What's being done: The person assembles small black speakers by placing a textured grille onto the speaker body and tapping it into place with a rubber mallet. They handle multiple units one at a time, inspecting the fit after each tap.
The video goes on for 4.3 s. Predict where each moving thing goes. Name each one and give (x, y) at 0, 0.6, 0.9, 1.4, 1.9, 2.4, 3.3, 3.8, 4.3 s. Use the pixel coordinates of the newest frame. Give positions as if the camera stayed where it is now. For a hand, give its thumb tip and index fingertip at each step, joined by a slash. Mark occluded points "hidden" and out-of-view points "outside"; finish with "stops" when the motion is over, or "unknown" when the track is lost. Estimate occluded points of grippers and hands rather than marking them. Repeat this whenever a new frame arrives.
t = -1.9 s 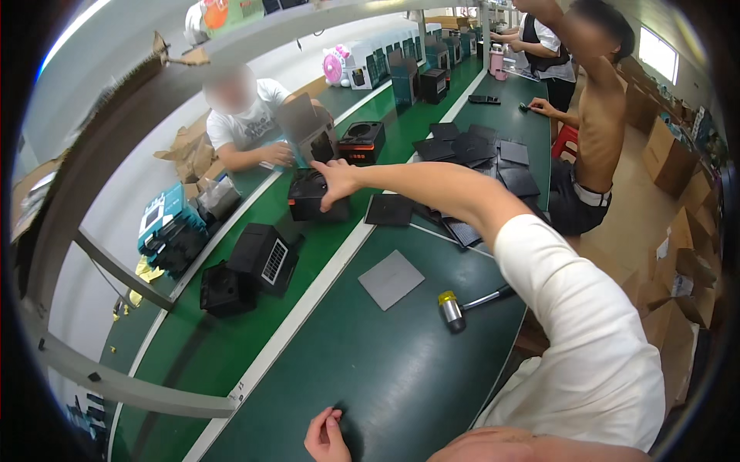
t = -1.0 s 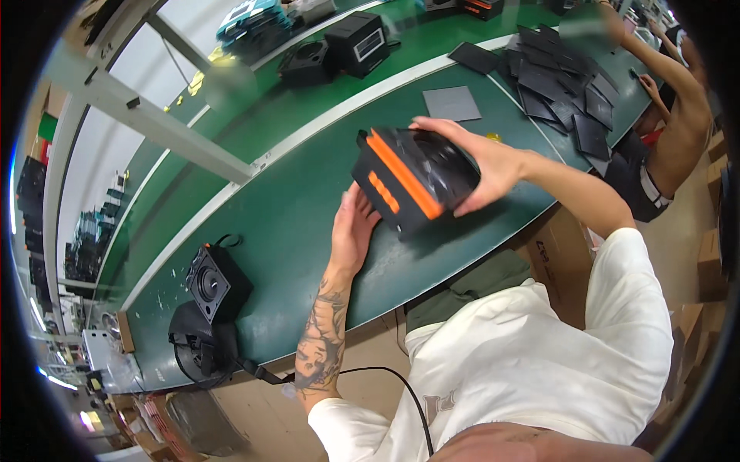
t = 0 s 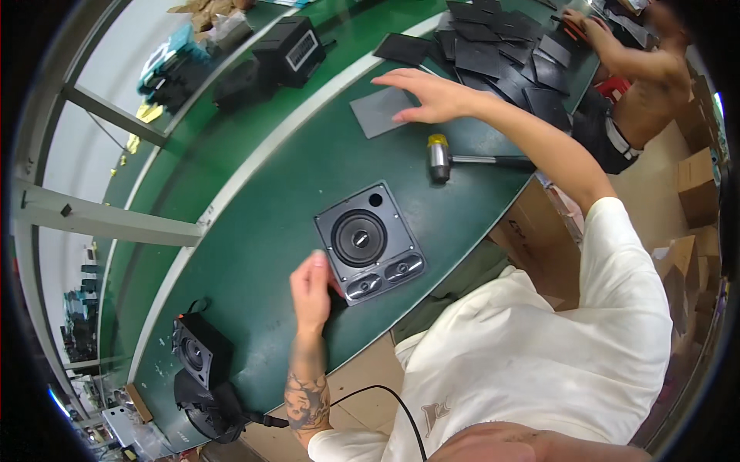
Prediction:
black mesh grille: (384, 111) (376, 264) (319, 259) (354, 201) (364, 234) (372, 231) (372, 235) stops
left hand: (316, 256)/(331, 275) (320, 303)/(280, 254) (305, 281)/(318, 272) (292, 252)/(321, 266) (330, 246)/(348, 263) (353, 248)/(351, 263) (323, 216)/(341, 263) (377, 267)/(370, 283) (369, 263)/(373, 287)
right hand: (398, 126)/(376, 88) (418, 253)/(359, 231) (337, 262)/(302, 210) (401, 227)/(342, 199) (420, 239)/(362, 229) (419, 232)/(364, 232) (419, 241)/(366, 235) (415, 245)/(365, 238) (404, 256)/(360, 247)

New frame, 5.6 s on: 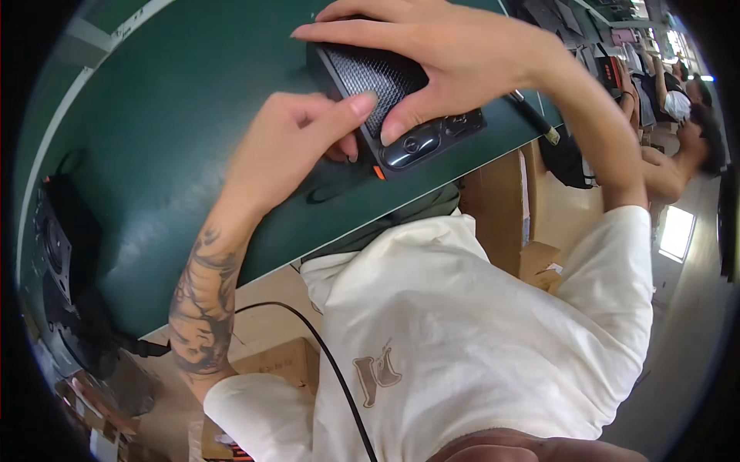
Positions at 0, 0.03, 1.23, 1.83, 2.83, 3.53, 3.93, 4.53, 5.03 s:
black speaker with orange trim: (395, 104) (395, 102) (386, 24) (392, 27) (391, 35) (390, 36) (392, 33) (391, 27) (388, 34)
black mesh grille: (379, 83) (379, 77) (391, 70) (388, 70) (389, 70) (393, 71) stops
left hand: (367, 97)/(348, 149) (367, 95)/(347, 148) (360, 58)/outside (342, 71)/outside (340, 104)/(328, 2) (349, 100)/(341, 7) (346, 95)/(338, 13) (358, 65)/outside (359, 60)/outside
right hand: (402, 125)/(322, 9) (402, 119)/(333, 1) (406, 49)/outside (417, 53)/(454, 1) (446, 38)/outside (454, 42)/outside (443, 50)/outside (437, 44)/outside (444, 40)/outside

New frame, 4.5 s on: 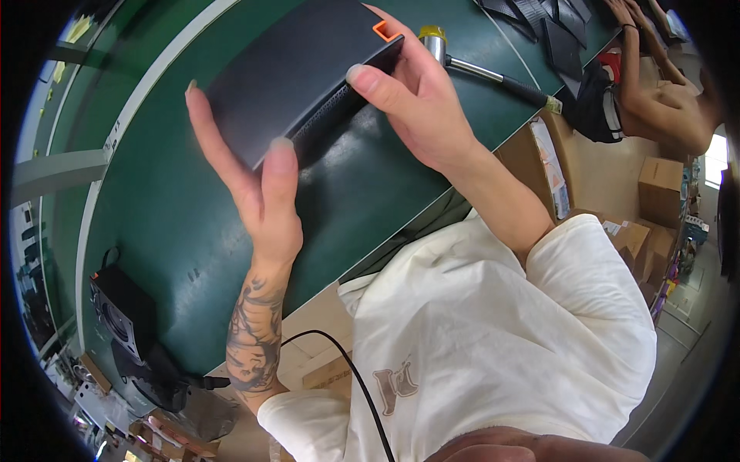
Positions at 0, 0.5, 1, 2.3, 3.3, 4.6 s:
black speaker with orange trim: (301, 83) (299, 94) (292, 85) (289, 95) (289, 111) (284, 173)
black mesh grille: (330, 118) (323, 121) (305, 106) (286, 122) (286, 137) (264, 183)
left hand: (280, 143)/(191, 94) (278, 138)/(187, 86) (266, 130)/(211, 85) (277, 133)/(199, 95) (242, 150)/(172, 89) (199, 139)/(217, 131)
right hand: (349, 80)/(354, 12) (354, 73)/(352, 7) (338, 68)/(350, 2) (323, 108)/(316, 26) (302, 133)/outside (443, 69)/(425, 13)

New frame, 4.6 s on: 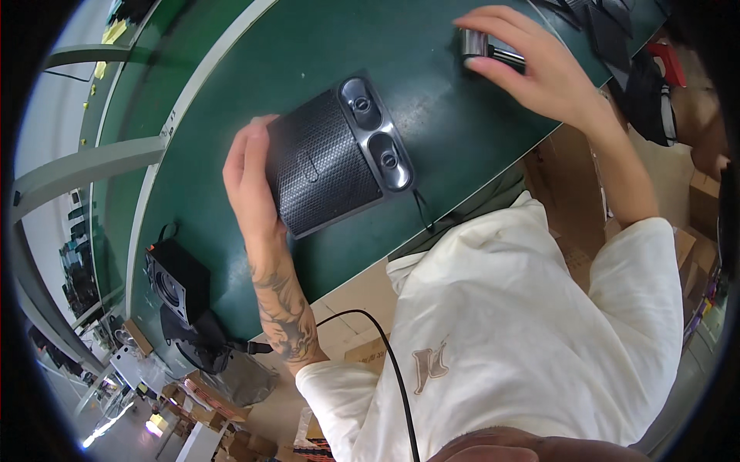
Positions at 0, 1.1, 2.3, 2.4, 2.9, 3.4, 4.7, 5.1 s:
black speaker with orange trim: (338, 156) (332, 163) (364, 146) (363, 144) (366, 134) (373, 126) stops
black mesh grille: (318, 165) (315, 175) (356, 149) (354, 147) (359, 139) (366, 131) (362, 131) (354, 133)
yellow and black rubber mallet: (499, 53) (387, 68) (233, 119) (241, 130) (290, 105) (296, 107) (421, 109) (423, 122)
left hand: (256, 126)/(273, 118) (266, 145)/(261, 122) (319, 145)/(263, 92) (321, 145)/(267, 91) (317, 127)/(268, 84) (240, 122)/(270, 81) (287, 109)/(303, 88) (279, 114)/(294, 93)
right hand: (485, 60)/(461, 6) (383, 45)/(360, 49) (239, 102)/(248, 79) (246, 112)/(254, 92) (275, 102)/(261, 71) (297, 113)/(257, 75) (433, 137)/(357, 88) (438, 130)/(374, 96)

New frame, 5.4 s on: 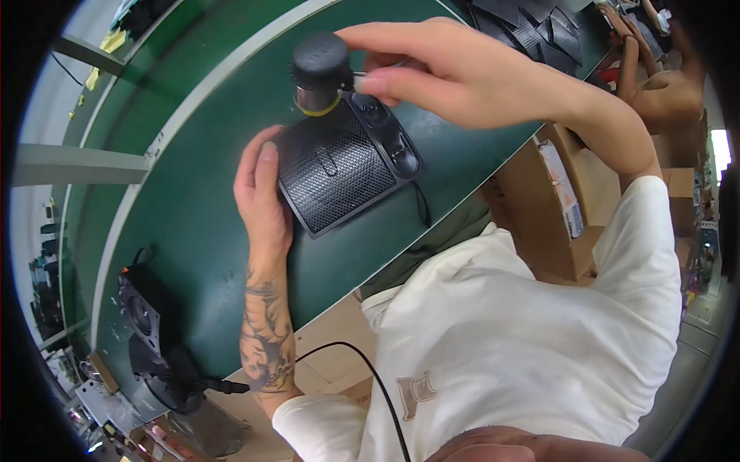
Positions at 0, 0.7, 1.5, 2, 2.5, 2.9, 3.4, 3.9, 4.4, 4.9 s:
black speaker with orange trim: (345, 159) (332, 168) (340, 158) (357, 150) (371, 130) (370, 127) (248, 181) (237, 165) outside outside
black mesh grille: (331, 167) (324, 171) (330, 166) (334, 163) (339, 149) (352, 148) hidden hidden hidden hidden
yellow and black rubber mallet: (356, 83) (269, 124) (296, 104) (430, 64) (439, 70) stops
left hand: (265, 147)/(277, 129) (221, 158)/(261, 126) (310, 173)/(266, 121) (314, 166)/(268, 116) (276, 166)/(256, 116) (363, 221)/(315, 131) (172, 205)/(190, 154) (183, 179)/(205, 145) (216, 138)/(217, 121) (231, 147)/(234, 134)
right hand: (372, 90)/(326, 60) (275, 126)/(255, 108) (296, 107)/(281, 98) (436, 70)/(408, 47) (377, 101)/(358, 74) (360, 58)/(345, 61) (262, 94)/(255, 101) (268, 167)/(190, 147) outside (277, 116)/(245, 107)

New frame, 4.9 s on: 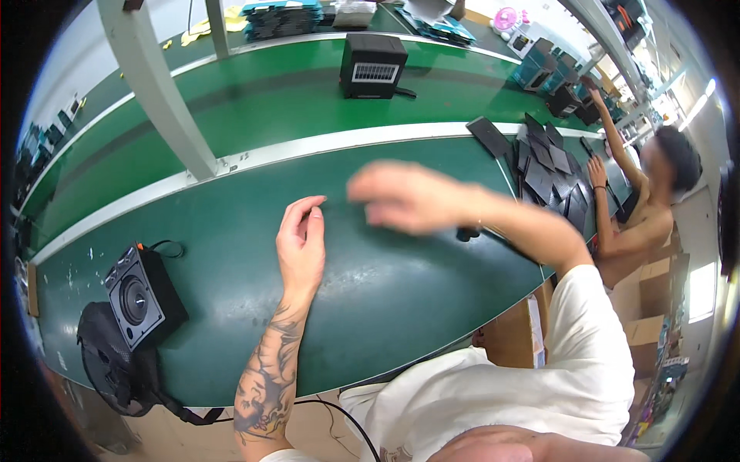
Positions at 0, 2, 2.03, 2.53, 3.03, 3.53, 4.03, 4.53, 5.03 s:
black speaker with orange trim: (145, 297) (422, 259) (425, 258) (409, 266) (428, 274) stops
black mesh grille: (489, 136) (489, 136) (489, 136) (489, 136) (478, 130) (497, 157) (446, 281) (430, 283) (428, 290)
black mesh grille: hidden hidden hidden hidden hidden (478, 173) (489, 185) stops
left hand: (317, 210)/(323, 200) (426, 252)/(417, 203) (428, 252)/(420, 205) (356, 236)/(347, 201) (381, 253)/(379, 222) (384, 248)/(379, 212) (358, 257)/(363, 255) (379, 254)/(381, 285) (404, 260)/(388, 285)
right hand: (377, 213)/(357, 190) (427, 206)/(396, 206) (425, 206)/(396, 207) (454, 167)/(446, 158) (469, 144)/(484, 115) (490, 174)/(498, 133) (471, 313)/(448, 275) (462, 308)/(426, 287) (457, 316)/(423, 302)

